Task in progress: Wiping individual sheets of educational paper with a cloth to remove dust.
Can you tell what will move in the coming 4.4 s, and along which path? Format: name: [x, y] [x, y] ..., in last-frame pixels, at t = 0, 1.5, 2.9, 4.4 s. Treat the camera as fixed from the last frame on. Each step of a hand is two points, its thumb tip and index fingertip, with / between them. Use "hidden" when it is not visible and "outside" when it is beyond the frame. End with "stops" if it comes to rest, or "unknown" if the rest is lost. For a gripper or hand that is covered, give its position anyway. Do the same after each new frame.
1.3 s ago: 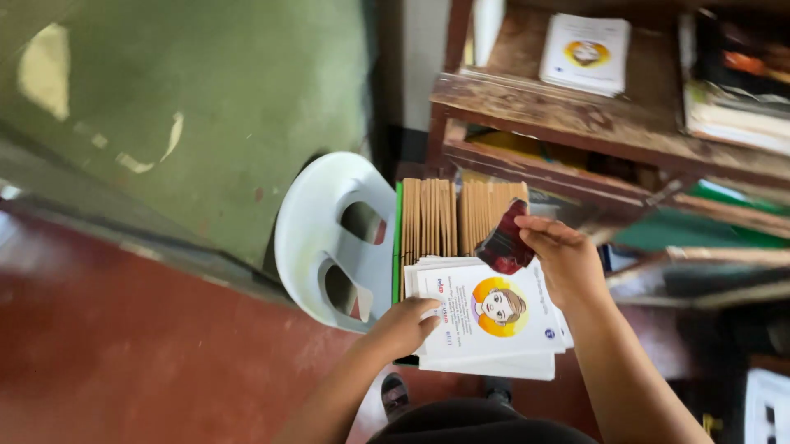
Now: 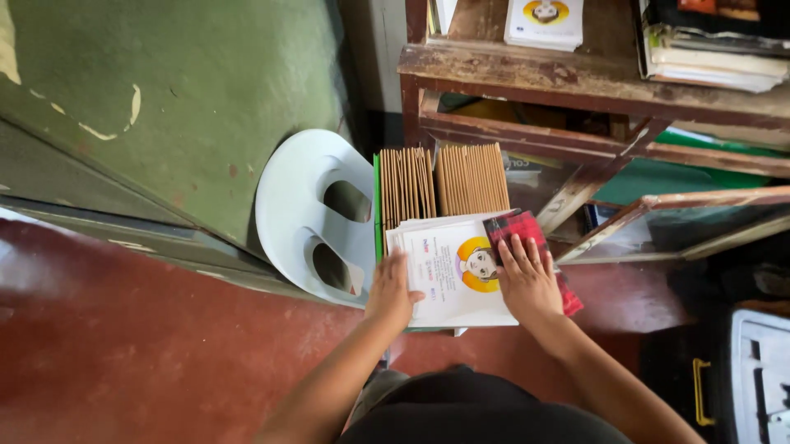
red and black plaid cloth: [528, 253] [526, 273] [432, 245] [503, 241]
white booklet with girl's face: [463, 271] [463, 271] [463, 261] [425, 175]
left hand: [423, 295]/[404, 256] [421, 293]/[424, 259] [399, 269]/[389, 240] [385, 211]/[401, 201]
right hand: [499, 272]/[501, 242] [522, 289]/[521, 264] [434, 236]/[437, 231] [458, 249]/[485, 224]

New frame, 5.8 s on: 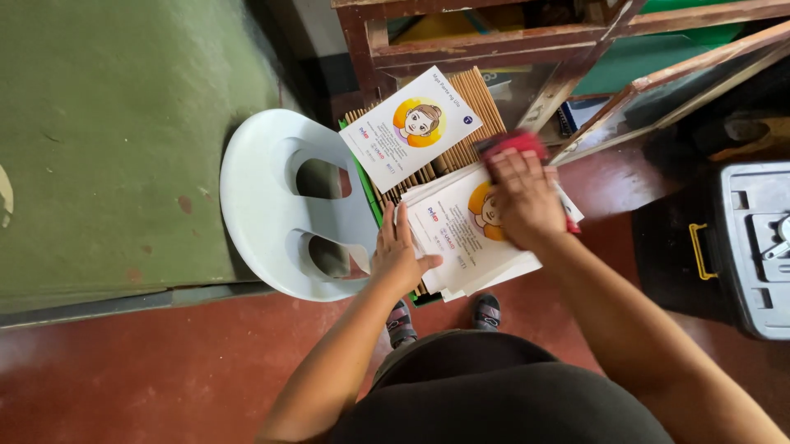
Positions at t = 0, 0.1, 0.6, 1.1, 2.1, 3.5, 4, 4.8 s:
red and black plaid cloth: [528, 175] [545, 182] [491, 246] [588, 237] [635, 213] [464, 239] [506, 214] [510, 211]
white booklet with girl's face: [475, 224] [475, 224] [475, 224] [493, 218] [494, 200] [499, 223] [404, 130] [406, 135]
left hand: [440, 259]/[399, 204] [439, 259]/[398, 205] [437, 261]/[397, 205] [475, 307]/[486, 253] [471, 240]/[479, 217] [427, 248]/[417, 215] [351, 166]/[341, 174] [378, 202]/[389, 179]
right hand: [494, 190]/[496, 152] [515, 186]/[529, 154] [488, 275]/[468, 252] [598, 230]/[600, 212] [665, 209]/[660, 196] [437, 275]/[430, 239] [462, 232]/[476, 199] [467, 236]/[476, 197]

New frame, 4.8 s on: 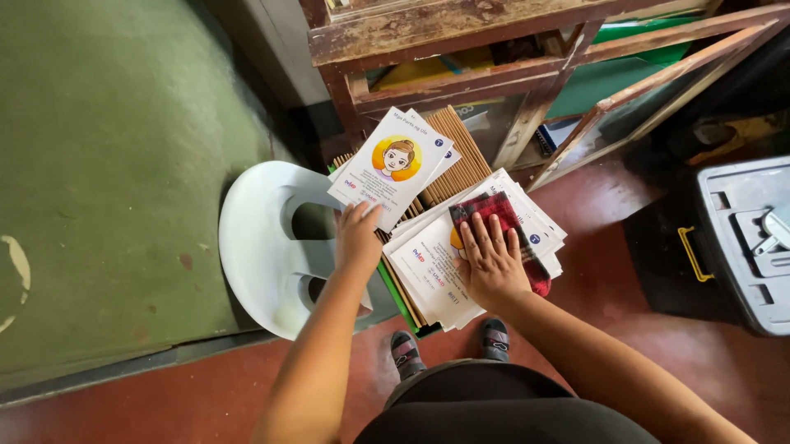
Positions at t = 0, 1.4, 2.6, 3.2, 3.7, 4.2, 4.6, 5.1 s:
red and black plaid cloth: [497, 234] [462, 275] [454, 263] [490, 229] [520, 209] [477, 238] stops
white booklet with girl's face: [469, 253] [469, 253] [481, 234] [469, 242] [461, 239] [386, 177] [390, 156] [398, 174]
left hand: [370, 233]/[379, 210] [406, 263]/[393, 234] [453, 300]/[453, 304] [459, 301]/[464, 299] [433, 283]/[449, 282] [326, 210]/[322, 207] [330, 172]/[327, 175] [377, 233]/[365, 215]
right hand: [458, 261]/[463, 222] [455, 308]/[432, 285] [435, 279]/[422, 266] [464, 246]/[457, 212] [525, 232]/[509, 208] [448, 269]/[438, 241] stops

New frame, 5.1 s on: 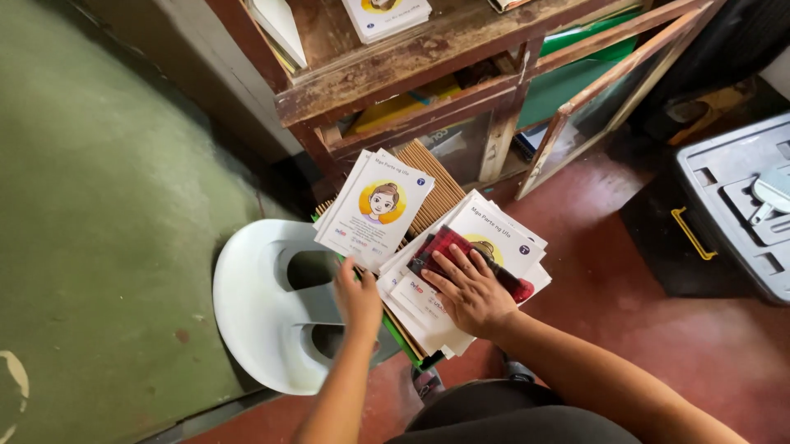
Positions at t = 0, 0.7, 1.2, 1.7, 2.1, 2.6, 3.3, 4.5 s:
red and black plaid cloth: [465, 263] [469, 274] [455, 296] [479, 254] [462, 310] [496, 241] [487, 266] [564, 268]
left hand: [367, 272]/[353, 257] [430, 321]/[392, 295] [419, 317]/[394, 291] [419, 316]/[389, 293] [420, 316]/[390, 291] [419, 315]/[389, 294] [417, 315]/[385, 294] [410, 295]/[417, 265]
right hand: [442, 295]/[427, 271] [445, 310]/[434, 286] [439, 315]/[425, 301] [458, 264]/[442, 243] [457, 339]/[436, 323] [469, 241]/[458, 224] [475, 281]/[462, 257] [579, 239]/[577, 231]

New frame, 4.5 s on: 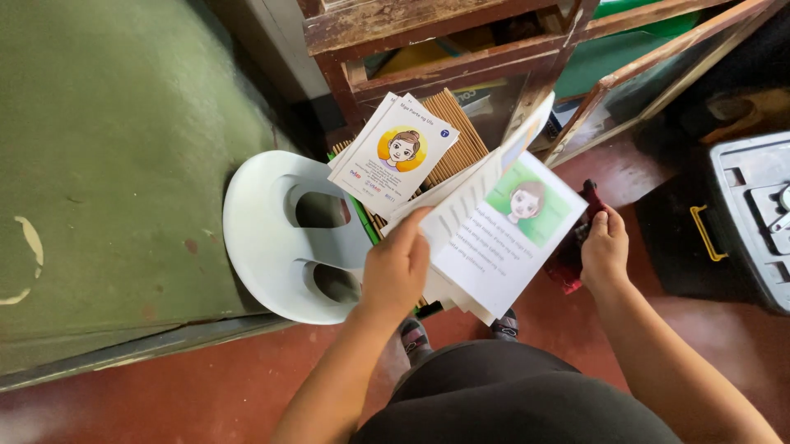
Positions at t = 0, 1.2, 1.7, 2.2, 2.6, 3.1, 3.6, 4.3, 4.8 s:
red and black plaid cloth: [578, 237] [561, 239] [585, 165] [491, 196] [468, 233] [517, 194] [463, 239] [503, 207] [503, 206]
white booklet with girl's face: [494, 222] [495, 234] [478, 231] [471, 234] [475, 229] [470, 236] [477, 233] [375, 81] [389, 151]
left hand: [421, 236]/[431, 208] [495, 296]/[503, 274] [412, 248]/[408, 247] [427, 260]/[407, 245] [422, 261]/[407, 248] [422, 263]/[405, 250] [418, 262]/[404, 249] [341, 165]/[342, 148] [365, 228]/[377, 212]
right hand: [600, 209]/[599, 200] [580, 207]/[577, 197] [612, 168]/[600, 151] [471, 225]/[462, 196] [444, 258]/[434, 223] [493, 225]/[493, 187] [447, 266]/[431, 235] [469, 230]/[474, 194] [468, 233]/[472, 196]

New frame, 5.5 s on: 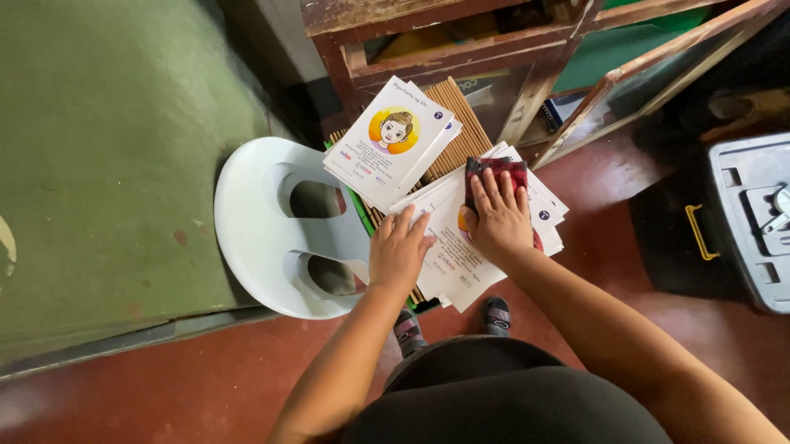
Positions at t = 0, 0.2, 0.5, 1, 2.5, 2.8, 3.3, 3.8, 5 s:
red and black plaid cloth: [500, 192] [458, 224] [504, 187] [467, 242] [523, 209] [573, 230] [573, 235] [594, 200] [450, 224]
white booklet with girl's face: [481, 234] [481, 234] [481, 234] [481, 234] [481, 234] [481, 234] [496, 227] [467, 222] [467, 225]
left hand: [435, 238]/[427, 214] [430, 237]/[422, 214] [431, 237]/[424, 214] [436, 238]/[425, 217] [412, 232]/[423, 211] [433, 233]/[427, 217] [466, 287]/[481, 260] [408, 233]/[398, 235] [423, 254]/[398, 236]
right hand: [462, 212]/[471, 179] [433, 245]/[429, 216] [476, 210]/[475, 175] [463, 281]/[445, 249] [516, 237]/[511, 223] [580, 211]/[581, 192] [589, 208]/[587, 193] [619, 175]/[615, 154] [442, 255]/[428, 228]

